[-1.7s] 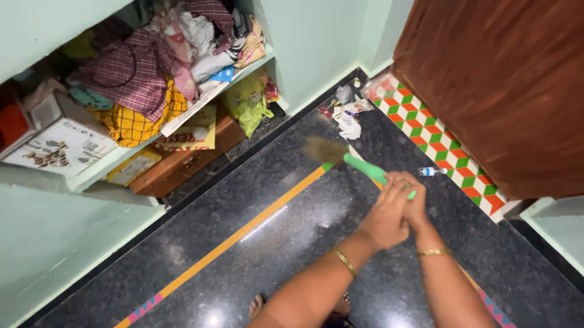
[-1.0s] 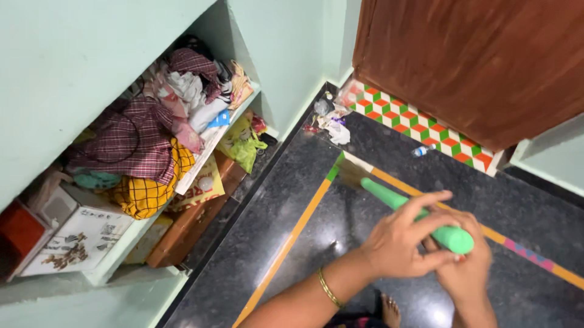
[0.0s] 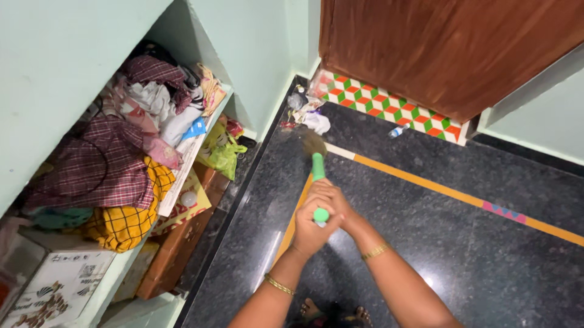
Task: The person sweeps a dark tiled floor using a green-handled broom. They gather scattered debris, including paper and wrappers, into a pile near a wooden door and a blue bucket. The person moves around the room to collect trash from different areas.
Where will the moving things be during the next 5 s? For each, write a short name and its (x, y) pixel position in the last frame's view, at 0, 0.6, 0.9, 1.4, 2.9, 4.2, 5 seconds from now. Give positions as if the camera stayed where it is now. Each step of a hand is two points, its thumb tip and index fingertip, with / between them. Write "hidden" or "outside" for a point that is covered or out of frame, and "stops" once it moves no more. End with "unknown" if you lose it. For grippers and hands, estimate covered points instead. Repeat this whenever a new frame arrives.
green-handled broom: (318, 167) (359, 174) (391, 139) (434, 139) (397, 69) (395, 25) (391, 18)
small bottle with blue label: (398, 131) (398, 131) (398, 131) (398, 131) (340, 65) (317, 99) (317, 99)
left hand: (342, 213)/(331, 212) (380, 201)/(373, 194) (428, 183)/(426, 179) (456, 170)/(453, 163) (452, 112)/(451, 109) (453, 49)/(455, 32) (447, 39)/(452, 24)
right hand: (312, 207)/(310, 201) (353, 205)/(350, 194) (394, 174)/(388, 166) (429, 165)/(424, 158) (414, 114)/(412, 112) (417, 57)/(415, 54) (420, 37)/(417, 31)

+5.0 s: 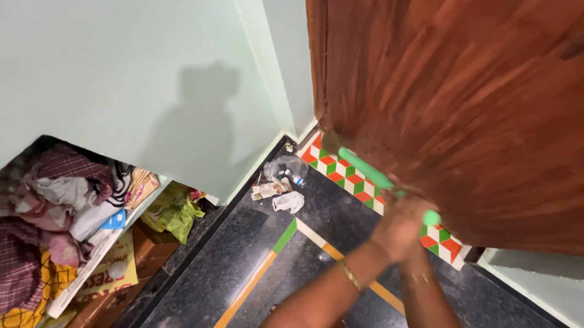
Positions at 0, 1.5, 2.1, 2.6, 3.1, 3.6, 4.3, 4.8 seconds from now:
green-handled broom: (363, 168) (333, 194) (281, 189) (274, 189) (279, 203) (297, 220) (319, 236) (318, 248)
left hand: (422, 222)/(432, 206) (391, 226)/(385, 203) (327, 225)/(331, 195) (329, 233)/(334, 211) (330, 253)/(331, 223) (355, 307)/(360, 282) (376, 317)/(385, 298) (339, 304)/(346, 294)
right hand: (394, 201)/(393, 190) (356, 208)/(362, 200) (307, 195)/(308, 188) (307, 213)/(302, 200) (294, 230)/(304, 213) (342, 270)/(342, 238) (364, 287)/(359, 259) (325, 270)/(329, 270)

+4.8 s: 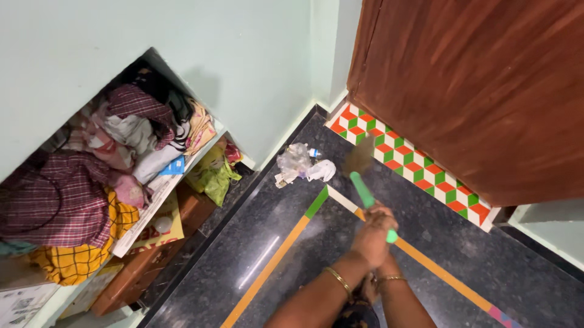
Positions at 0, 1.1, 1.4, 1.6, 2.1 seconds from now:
green-handled broom: (363, 190) (364, 227) (358, 217) (358, 207) outside
left hand: (387, 236)/(395, 226) (396, 264)/(400, 253) (364, 235)/(368, 217) (385, 206)/(387, 175) unknown
right hand: (368, 213)/(373, 212) (373, 236)/(376, 226) (340, 204)/(344, 190) (346, 182)/(356, 160) (490, 275)/(508, 224)

